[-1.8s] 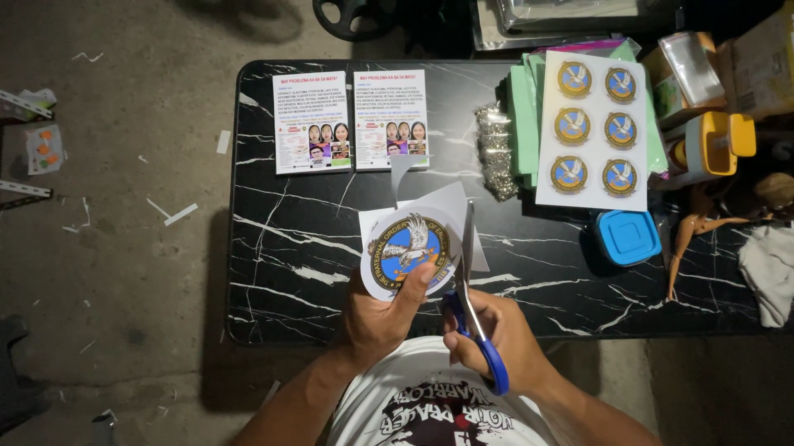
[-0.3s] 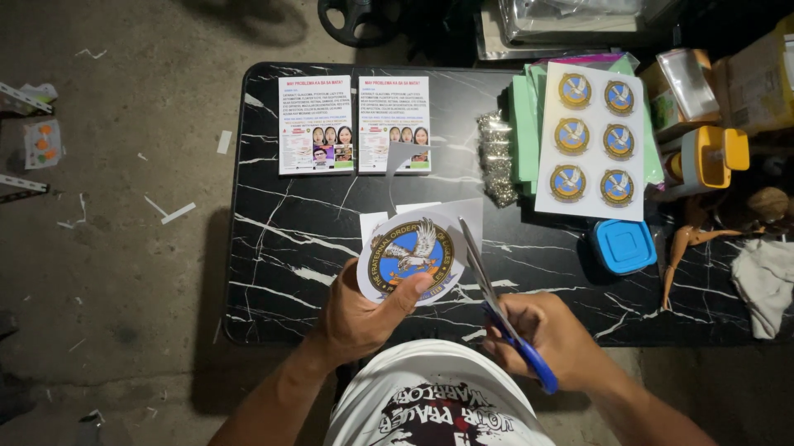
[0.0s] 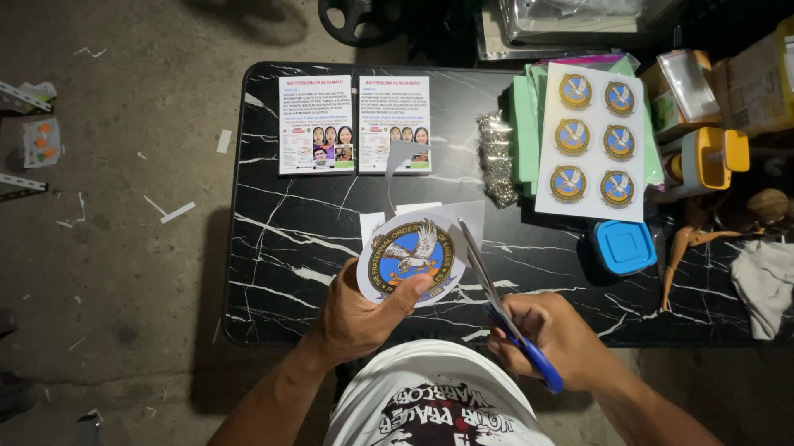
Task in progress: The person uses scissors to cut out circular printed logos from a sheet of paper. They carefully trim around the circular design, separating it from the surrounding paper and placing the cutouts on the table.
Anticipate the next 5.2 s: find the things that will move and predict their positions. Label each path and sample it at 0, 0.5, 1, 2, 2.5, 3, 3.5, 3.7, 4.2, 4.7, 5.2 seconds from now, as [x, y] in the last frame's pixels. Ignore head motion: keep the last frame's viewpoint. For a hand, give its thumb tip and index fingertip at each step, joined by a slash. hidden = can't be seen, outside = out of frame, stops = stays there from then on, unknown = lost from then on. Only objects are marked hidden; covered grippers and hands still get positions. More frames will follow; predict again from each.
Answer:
blue-handled scissors: [495, 308] [460, 309] [467, 294] [476, 306] [485, 306] [494, 311] [492, 308] [492, 306] [498, 306] [507, 310] [516, 311]
round eagle logo cutout: [411, 259] [404, 245] [414, 254] [414, 257] [413, 257] [414, 259] [424, 268] [425, 268] [424, 271] [425, 274] [424, 279]
white paper offcut with round hole: [452, 211] [396, 158] [424, 156] [432, 153] [435, 152] [431, 152] [439, 164] [441, 164] [453, 165] [463, 167] [465, 177]
left hand: [425, 284]/[432, 275] [424, 266]/[428, 259] [432, 275]/[437, 260] [431, 279]/[434, 265] [430, 283]/[431, 264] [428, 287]/[433, 276] [436, 297]/[441, 285] [437, 298]/[442, 288] [435, 299]/[438, 289] [431, 306]/[436, 297] [430, 311]/[435, 295]
right hand: [495, 353]/[508, 346] [444, 354]/[451, 352] [450, 343]/[452, 330] [461, 345]/[468, 341] [476, 348]/[486, 343] [489, 353]/[503, 348] [480, 352]/[490, 343] [482, 352]/[488, 340] [494, 351]/[509, 345] [509, 357]/[520, 344] [520, 355]/[539, 345]

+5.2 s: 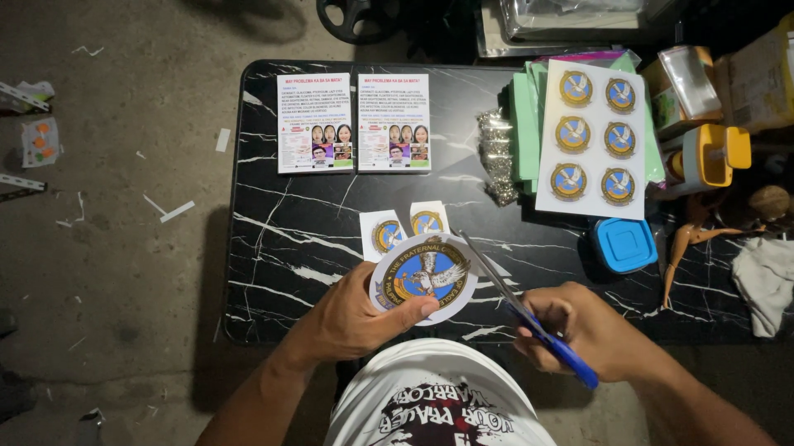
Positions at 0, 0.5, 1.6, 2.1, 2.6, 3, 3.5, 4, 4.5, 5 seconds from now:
blue-handled scissors: [517, 308] [525, 309] [559, 308] [601, 274] [558, 227] [508, 212] [479, 228] [473, 241] stops
round eagle logo cutout: [424, 278] [427, 283] [456, 274] [521, 223] [494, 216] [452, 233] [358, 219] [317, 216] stops
white paper offcut with round hole: [465, 173] [455, 185] [466, 188] [514, 168] [505, 211] [476, 192] [479, 211] stops
left hand: [431, 309]/[436, 293] [432, 316]/[436, 300] [460, 304]/[459, 291] [518, 246]/[507, 248] [499, 236]/[492, 239] [423, 239]/[426, 230] [336, 232]/[340, 228] [298, 224]/[299, 222] [366, 245]/[360, 230] [419, 248]/[394, 202]
right hand: [521, 353]/[540, 342] [539, 359]/[542, 342] [572, 350]/[572, 340] [609, 313]/[618, 316] [528, 265]/[523, 254] [482, 239]/[484, 232] [460, 247]/[462, 246] [461, 267]/[470, 262] [463, 270]/[473, 267] [465, 270]/[475, 266]

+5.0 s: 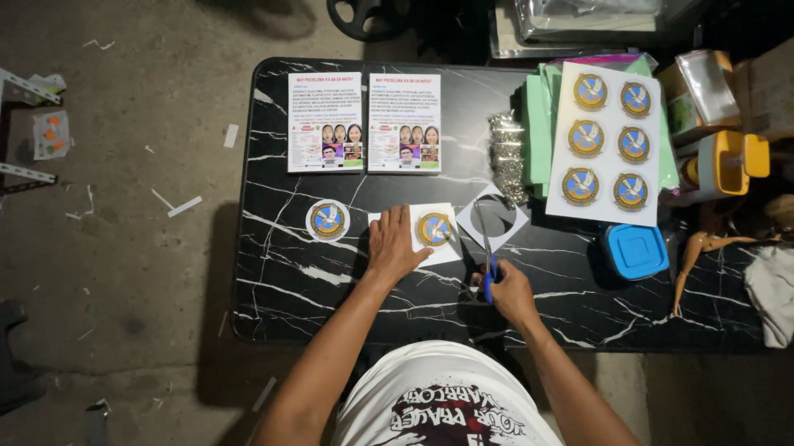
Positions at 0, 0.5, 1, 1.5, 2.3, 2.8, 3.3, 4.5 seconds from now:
blue-handled scissors: [488, 250] [488, 251] [489, 249] [494, 257] [518, 247] [467, 320] [480, 320] [491, 322]
white paper square with eagle logo: [433, 230] [434, 230] [439, 234] [437, 245] [422, 251] [409, 240] [430, 258] [443, 267]
left hand: [430, 253]/[405, 206] [426, 259]/[406, 211] [426, 247]/[413, 215] [419, 261]/[407, 250] [430, 273]/[434, 263] [427, 265]/[430, 247] [452, 288]/[452, 265] [466, 300]/[472, 282]
right hand: [476, 276]/[487, 272] [474, 276]/[484, 274] [475, 277]/[486, 277] [470, 276]/[468, 271] [480, 284]/[490, 272] [446, 371]/[447, 338] [456, 365]/[460, 347] [467, 365]/[465, 347]

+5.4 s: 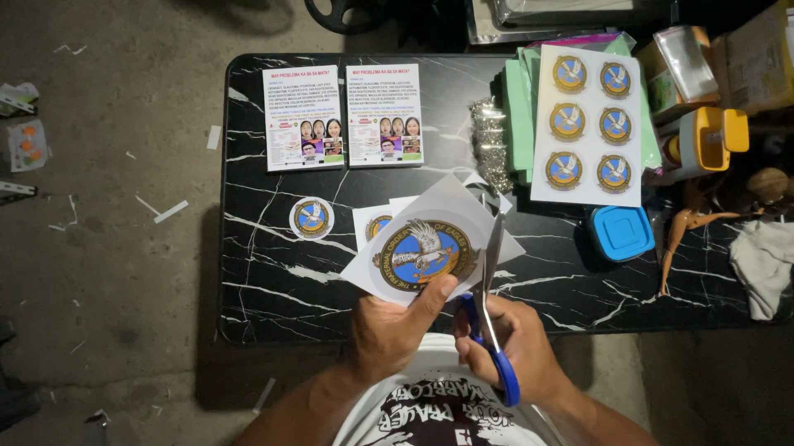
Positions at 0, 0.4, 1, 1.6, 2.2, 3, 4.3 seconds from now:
blue-handled scissors: [484, 310] [487, 308] [493, 309] [500, 306] [457, 306] [472, 295] [493, 303]
white paper square with eagle logo: [424, 253] [421, 252] [419, 250] [416, 248] [401, 243] [418, 249] [417, 252]
left hand: [447, 286]/[449, 262] [446, 283]/[447, 259] [441, 283]/[439, 256] [435, 282]/[431, 254] [427, 270]/[428, 254] [441, 276]/[443, 253] [433, 285]/[434, 257]
right hand: [462, 347]/[466, 339] [465, 344]/[472, 339] [476, 346]/[482, 341] [487, 344]/[489, 341] [437, 348]/[439, 337] [452, 334]/[448, 322] [486, 343]/[491, 338]

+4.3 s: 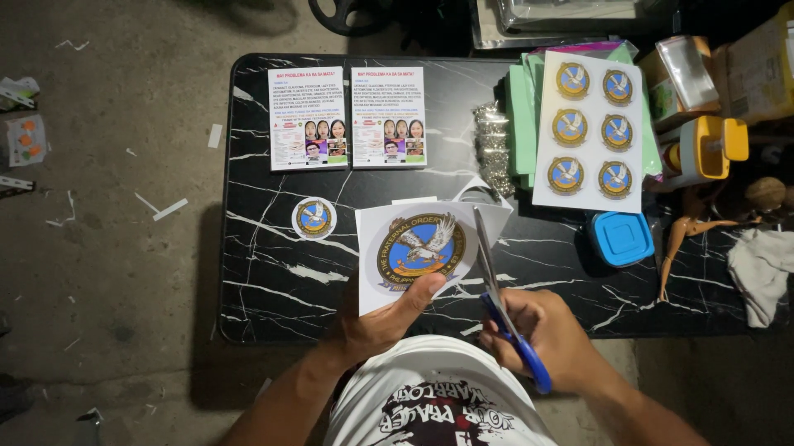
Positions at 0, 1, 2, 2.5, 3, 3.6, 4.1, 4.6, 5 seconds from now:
blue-handled scissors: [495, 302] [472, 304] [483, 295] [491, 298] [501, 299] [513, 303] [494, 303] [462, 298] [465, 292]
left hand: [437, 283]/[439, 255] [430, 269]/[431, 253] [438, 276]/[433, 247] [436, 280]/[435, 255] [434, 285]/[435, 259] [431, 290]/[433, 278] [435, 304]/[436, 268] [429, 268]/[433, 260] [434, 270]/[436, 258]
right hand: [487, 342]/[493, 337] [455, 345]/[461, 340] [464, 333]/[467, 322] [479, 336]/[486, 329] [498, 346]/[505, 335] [516, 347]/[526, 334] [491, 353]/[499, 342] [443, 342]/[450, 336] [444, 338]/[451, 326]

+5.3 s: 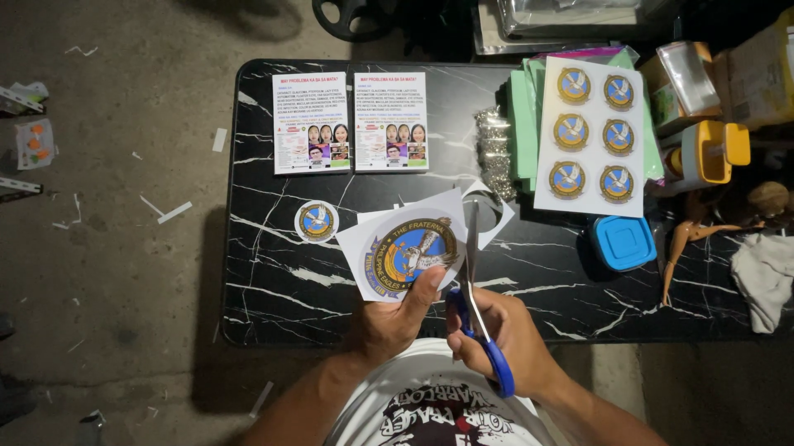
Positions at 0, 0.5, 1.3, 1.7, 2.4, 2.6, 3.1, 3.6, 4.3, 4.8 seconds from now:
blue-handled scissors: [469, 299] [476, 303] [495, 307] [504, 308] [519, 307] [497, 306] [475, 301] [482, 300] [498, 304] [504, 308]
left hand: [436, 275]/[442, 265] [434, 278]/[438, 262] [433, 288]/[437, 269] [433, 290]/[440, 269] [430, 297]/[432, 282] [437, 300]/[430, 264] [435, 276]/[437, 257] [439, 279]/[439, 255] [434, 284]/[430, 257] [431, 289]/[431, 267]
right hand: [447, 341]/[451, 331] [457, 343]/[461, 335] [492, 352]/[500, 344] [507, 358]/[516, 343] [521, 355]/[540, 343] [496, 360]/[503, 351] [455, 347]/[461, 336] [463, 343]/[468, 332] [493, 349]/[501, 342] [505, 356]/[515, 344]

